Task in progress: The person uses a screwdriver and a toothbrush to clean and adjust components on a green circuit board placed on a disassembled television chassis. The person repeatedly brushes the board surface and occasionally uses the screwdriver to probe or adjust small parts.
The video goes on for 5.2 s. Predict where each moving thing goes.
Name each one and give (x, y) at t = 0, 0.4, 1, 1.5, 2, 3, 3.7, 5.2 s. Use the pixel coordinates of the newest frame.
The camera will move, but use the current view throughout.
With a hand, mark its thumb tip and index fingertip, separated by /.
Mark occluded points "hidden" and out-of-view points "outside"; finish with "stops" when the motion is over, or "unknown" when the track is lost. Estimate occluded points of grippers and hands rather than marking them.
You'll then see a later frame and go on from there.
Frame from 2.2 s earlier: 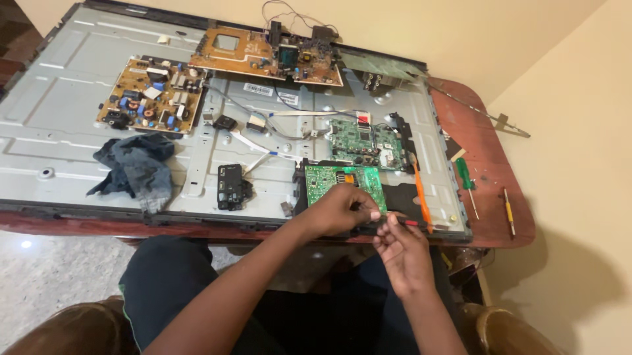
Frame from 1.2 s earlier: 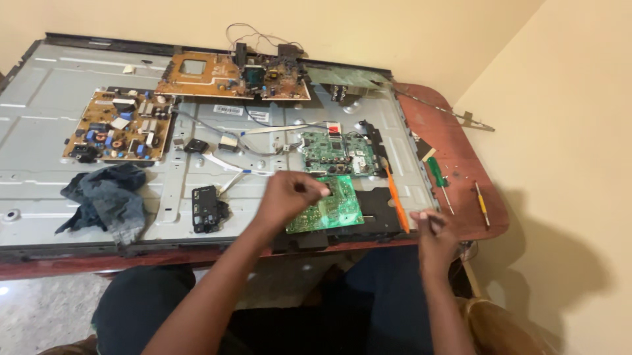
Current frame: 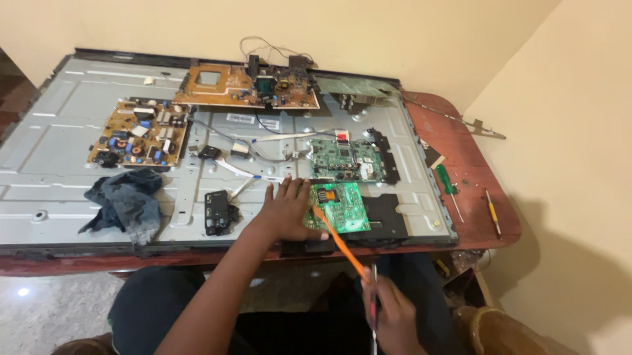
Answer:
orange toothbrush: (346, 249) (354, 250) (355, 238) (355, 234) (351, 231) (347, 221) (370, 281) (374, 251)
red and black screwdriver: (373, 309) (384, 314) (385, 307) (383, 301) (374, 294) (369, 291) (403, 347) (391, 319)
bright green circuit board: (331, 208) (333, 203) (334, 203) (335, 200) (333, 202) (334, 200) (335, 201) (304, 141)
left hand: (325, 239)/(304, 179) (328, 238)/(305, 178) (330, 239)/(305, 179) (329, 238)/(305, 177) (328, 239)/(304, 178) (329, 234)/(304, 174) (330, 237)/(311, 175) (307, 174)/(264, 140)
right hand: (363, 283)/(366, 284) (377, 289)/(381, 295) (381, 287)/(382, 284) (380, 281)/(383, 277) (379, 284)/(379, 271) (376, 282)/(370, 267) (396, 333)/(398, 322) (393, 303)/(390, 296)

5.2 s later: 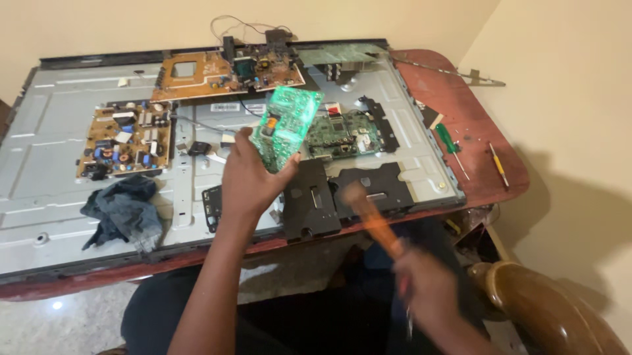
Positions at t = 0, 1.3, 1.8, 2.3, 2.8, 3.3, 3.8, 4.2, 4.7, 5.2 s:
orange toothbrush: (378, 227) (376, 220) (361, 226) (388, 233) (412, 161) (415, 167) stops
red and black screwdriver: (404, 291) (413, 286) (389, 305) (421, 299) (429, 185) (380, 152) (346, 166) (344, 164) stops
bright green circuit board: (284, 126) (321, 175) (329, 178) (331, 184) (330, 185) (331, 186) (325, 184) stops
left hand: (297, 159)/(247, 129) (319, 208)/(292, 149) (320, 212)/(298, 153) (320, 218)/(301, 155) (328, 230)/(305, 160) (331, 230)/(307, 157) (329, 221)/(307, 162) stops
right hand: (404, 275)/(400, 269) (415, 267)/(413, 259) (389, 276)/(385, 265) (417, 279)/(413, 261) (421, 183)/(428, 180) (361, 150)/(351, 150) (328, 176)/(333, 172) (324, 173)/(331, 174) stops

